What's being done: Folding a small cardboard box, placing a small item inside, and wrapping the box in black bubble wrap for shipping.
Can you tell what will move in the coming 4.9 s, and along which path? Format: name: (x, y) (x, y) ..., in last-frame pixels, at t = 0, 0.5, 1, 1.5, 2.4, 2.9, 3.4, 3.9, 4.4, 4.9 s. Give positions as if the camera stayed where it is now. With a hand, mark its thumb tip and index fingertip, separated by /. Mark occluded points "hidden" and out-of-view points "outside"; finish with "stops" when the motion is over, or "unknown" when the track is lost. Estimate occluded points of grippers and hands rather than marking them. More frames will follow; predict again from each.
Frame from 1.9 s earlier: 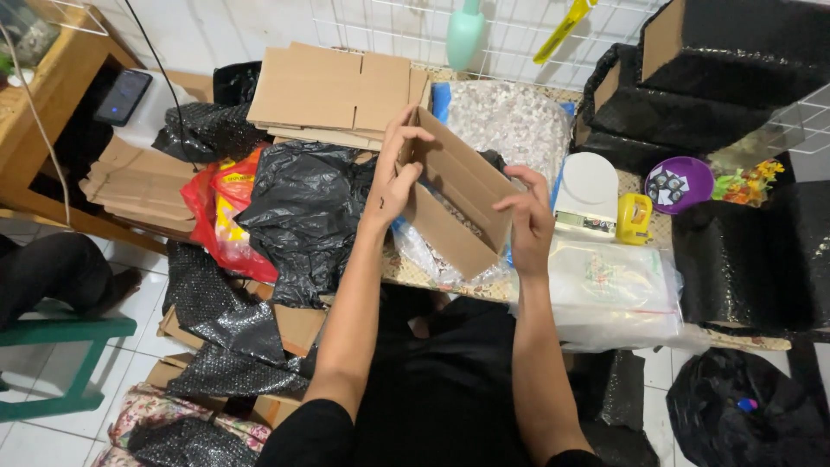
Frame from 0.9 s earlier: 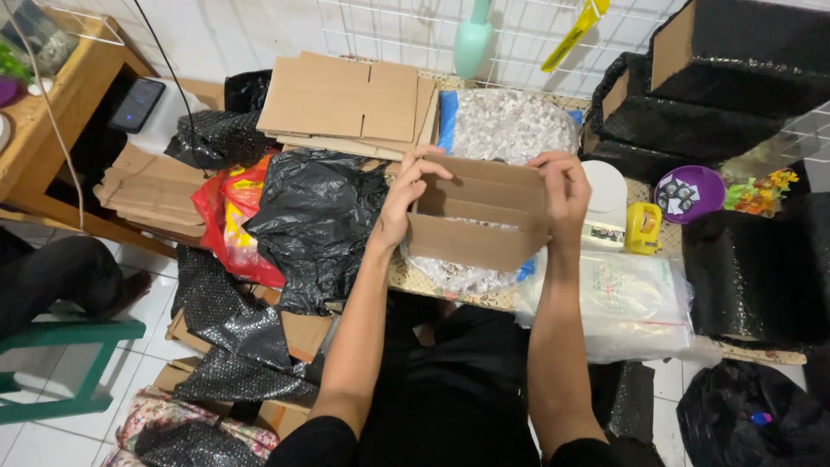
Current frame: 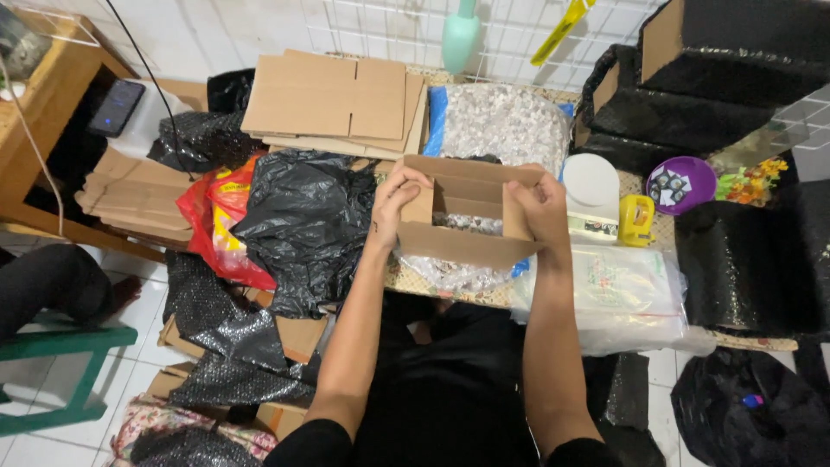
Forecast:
small brown cardboard box: (468, 211) (475, 199) (475, 199) (474, 209) (475, 210) (469, 189) (463, 205) stops
left hand: (415, 186)/(428, 184) (415, 186)/(431, 190) (424, 197)/(431, 191) (419, 196)/(413, 176) (430, 212)/(430, 181) (430, 128)/(445, 113) (470, 169)/(477, 123) (470, 162)/(482, 131) (476, 150)/(487, 141) (477, 141)/(489, 128)
right hand: (508, 181)/(511, 171) (515, 167)/(519, 160) (528, 167)/(526, 155) (523, 193)/(530, 179) (543, 192)/(528, 200) (504, 225)/(511, 215) (490, 179)/(495, 164) (485, 142)/(492, 122) (481, 141)/(492, 112) (486, 145)/(494, 119)

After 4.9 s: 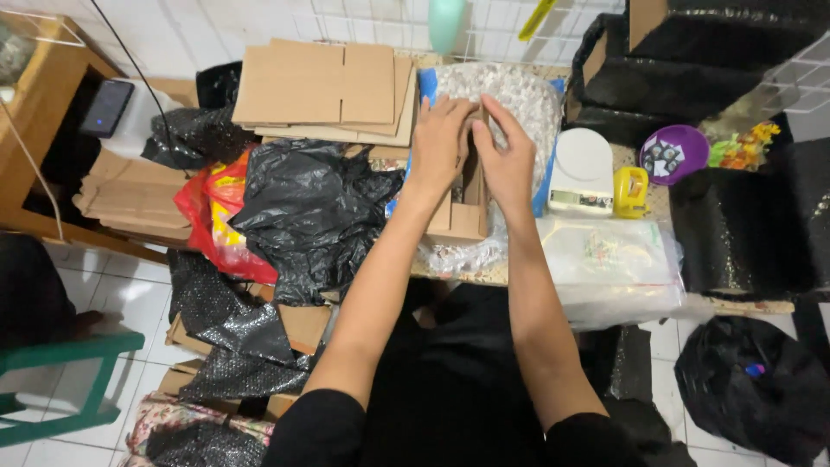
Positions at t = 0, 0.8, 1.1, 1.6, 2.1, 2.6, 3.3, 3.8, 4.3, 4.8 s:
left hand: (467, 121)/(479, 108) (470, 107)/(475, 106) (472, 106)/(478, 105) (470, 97)/(477, 100) (463, 97)/(477, 106) (461, 96)/(472, 103) (454, 102)/(466, 102) (466, 111)/(471, 100) (480, 115)/(470, 106) (445, 112)/(446, 102)
right hand: (476, 123)/(484, 97) (468, 129)/(472, 110) (478, 128)/(483, 108) (467, 132)/(473, 113) (462, 144)/(464, 126) (474, 144)/(495, 104) (464, 121)/(469, 107) (472, 141)/(489, 100) (493, 129)/(496, 126) (481, 136)/(485, 111)

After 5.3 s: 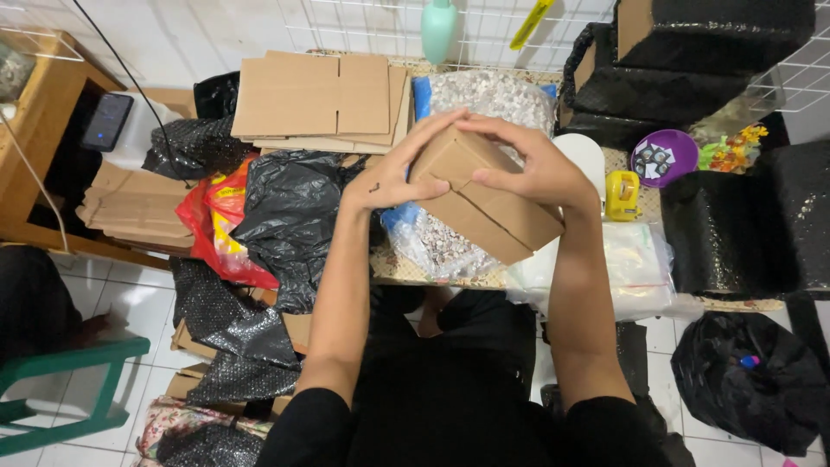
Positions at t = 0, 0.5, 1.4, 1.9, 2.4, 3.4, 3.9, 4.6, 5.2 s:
small brown cardboard box: (482, 192) (490, 167) (447, 148) (438, 145) (450, 136) (458, 151) stops
left hand: (457, 187)/(470, 113) (447, 174)/(428, 121) (437, 149)/(440, 120) (417, 128)/(422, 93) (461, 103)/(465, 76) (463, 119)/(467, 95) (465, 116)/(467, 100) (466, 95)/(475, 87) (462, 87)/(469, 85)
right hand: (471, 179)/(460, 124) (605, 88)/(595, 74) (465, 144)/(480, 104) (424, 154)/(443, 90) (470, 123)/(481, 91) (463, 134)/(465, 97) (461, 122)/(470, 75) (474, 131)/(474, 92) (459, 143)/(460, 118)

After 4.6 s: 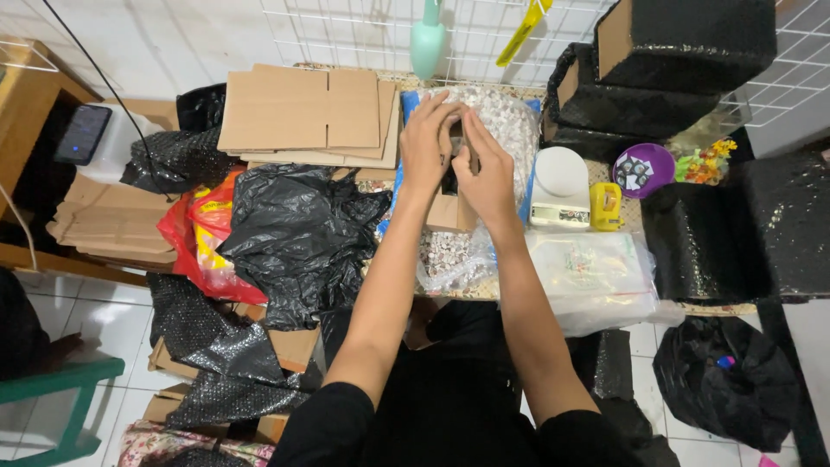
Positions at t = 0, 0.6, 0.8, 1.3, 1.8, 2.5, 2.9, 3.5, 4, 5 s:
small brown cardboard box: (453, 171) (450, 169) (445, 170) (448, 171) (465, 173) (473, 138) (440, 184) (435, 184) (450, 165) (459, 154)
left hand: (456, 114)/(465, 107) (452, 106)/(459, 105) (459, 109)/(462, 107) (462, 138)/(467, 124) (445, 151)/(426, 116) (442, 181)/(437, 133) (438, 190)/(421, 154) (432, 187)/(390, 137) (420, 180)/(410, 189) (438, 177)/(434, 197)
right hand: (465, 150)/(465, 112) (451, 160)/(451, 137) (445, 157)/(449, 140) (460, 164)/(474, 156) (480, 165)/(499, 144) (557, 162)/(518, 130) (504, 176)/(487, 166) (464, 211)/(465, 170) (502, 176)/(491, 186) (447, 194)/(442, 197)

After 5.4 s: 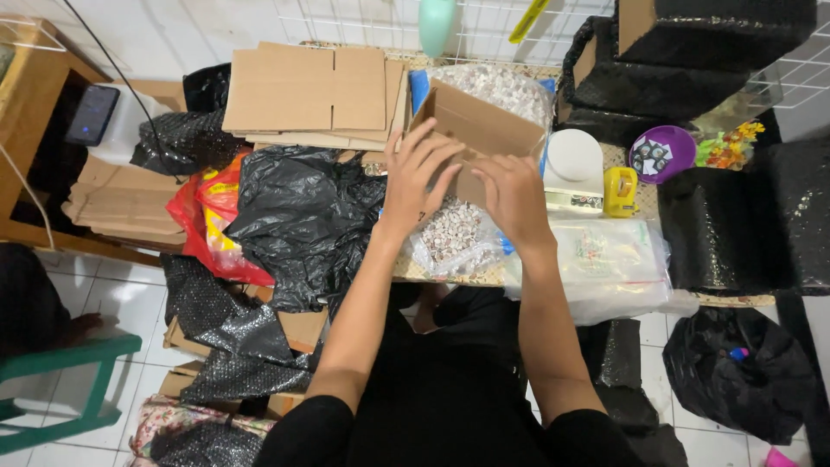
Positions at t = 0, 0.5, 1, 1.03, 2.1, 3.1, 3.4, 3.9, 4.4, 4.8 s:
small brown cardboard box: (475, 143) (475, 147) (476, 149) (476, 149) (432, 151) (438, 152) (431, 112) (417, 127) (429, 108) (468, 125)
small black plastic-wrapped bundle: hidden hidden hidden hidden hidden hidden (535, 152) (547, 158) (556, 157) (611, 151)
left hand: (459, 161)/(463, 148) (460, 155)/(465, 158) (471, 171)/(469, 163) (471, 171)/(469, 164) (406, 163)/(409, 159) (415, 186)/(428, 185) (391, 156)/(394, 156) (417, 162)/(430, 151) (384, 140)/(393, 126) (457, 163)/(476, 155)
right hand: (472, 168)/(467, 171) (476, 171)/(474, 173) (476, 171)/(475, 176) (476, 172)/(475, 177) (572, 145)/(572, 132) (470, 181)/(482, 147) (524, 151)/(549, 140) (540, 152)/(560, 149) (549, 152)/(570, 147) (607, 143)/(645, 141)

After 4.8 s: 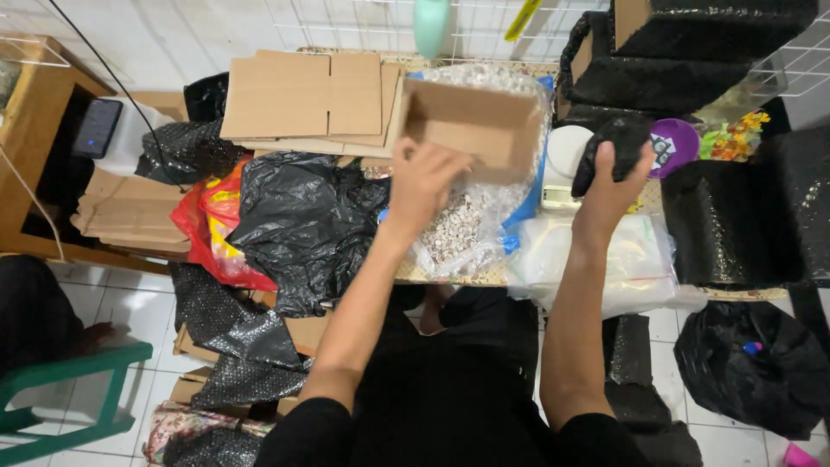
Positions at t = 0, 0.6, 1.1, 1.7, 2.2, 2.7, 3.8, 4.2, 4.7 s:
small brown cardboard box: (467, 130) (469, 163) (468, 175) (465, 180) (465, 180) (465, 180) (462, 185) (465, 162) (465, 172)
small black plastic-wrapped bundle: (613, 152) (466, 170) (452, 181) (464, 185) (459, 183) (458, 188) (475, 179) stops
left hand: (456, 169)/(475, 160) (448, 185)/(452, 178) (412, 156)/(433, 149) (458, 181)/(467, 177) (445, 193)/(454, 169) (454, 182)/(452, 176) (516, 221)/(513, 208) (528, 198)/(522, 196) (523, 207)/(518, 206)
right hand: (608, 144)/(648, 141) (470, 182)/(471, 159) (445, 193)/(444, 165) (472, 176)/(468, 160) (471, 169)/(464, 167) (466, 178)/(463, 173) (610, 154)/(640, 138) (633, 155)/(630, 150) (659, 153)/(660, 150)

